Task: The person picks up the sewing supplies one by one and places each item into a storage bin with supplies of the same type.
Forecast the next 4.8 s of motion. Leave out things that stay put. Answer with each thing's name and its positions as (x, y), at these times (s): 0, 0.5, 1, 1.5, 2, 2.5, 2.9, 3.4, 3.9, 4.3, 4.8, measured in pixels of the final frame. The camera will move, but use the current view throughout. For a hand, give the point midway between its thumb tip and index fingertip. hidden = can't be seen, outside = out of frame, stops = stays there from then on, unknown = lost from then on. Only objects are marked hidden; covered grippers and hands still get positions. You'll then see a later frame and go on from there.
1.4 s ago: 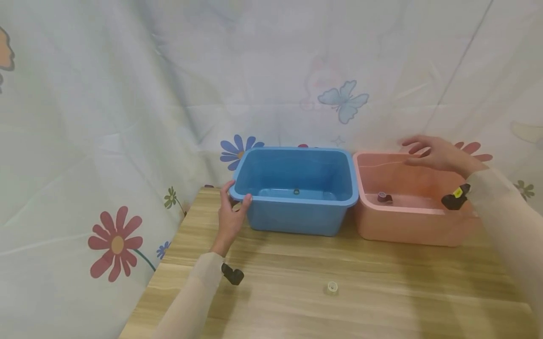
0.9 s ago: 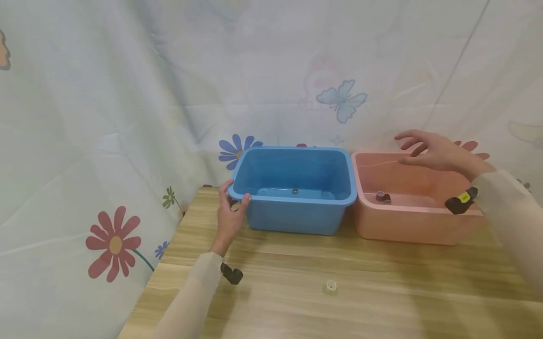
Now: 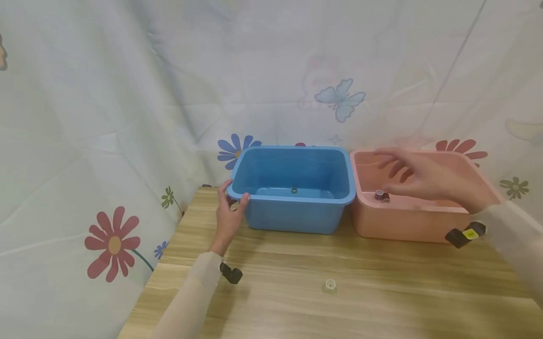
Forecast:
pale yellow thread spool: (330, 285) (330, 285) (330, 285) (330, 285) (330, 285) (330, 285) (329, 281) (329, 279) (327, 271) (330, 259) (332, 253)
right hand: (369, 172) (355, 184) (342, 212) (330, 240) (322, 264) (319, 275) (321, 278) (322, 278) (320, 269) (322, 259) (324, 252)

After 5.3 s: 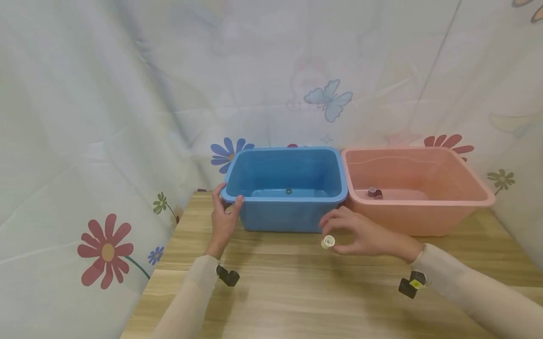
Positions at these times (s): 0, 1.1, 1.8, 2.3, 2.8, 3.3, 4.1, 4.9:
pale yellow thread spool: (327, 242) (344, 190) (364, 162) (379, 155) (392, 153) (400, 152) (390, 182) hidden
right hand: (320, 243) (339, 193) (354, 165) (370, 159) (381, 156) (388, 154) stops

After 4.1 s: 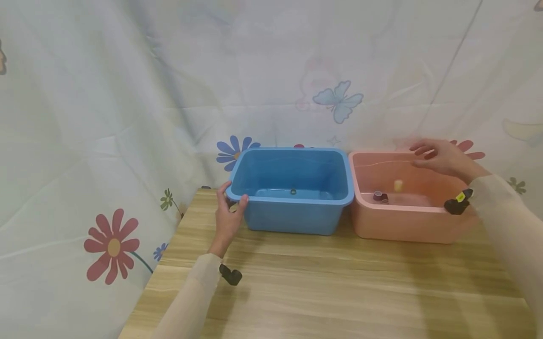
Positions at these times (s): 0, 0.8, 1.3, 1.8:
right hand: (400, 158) (396, 158) (387, 159) (383, 171)

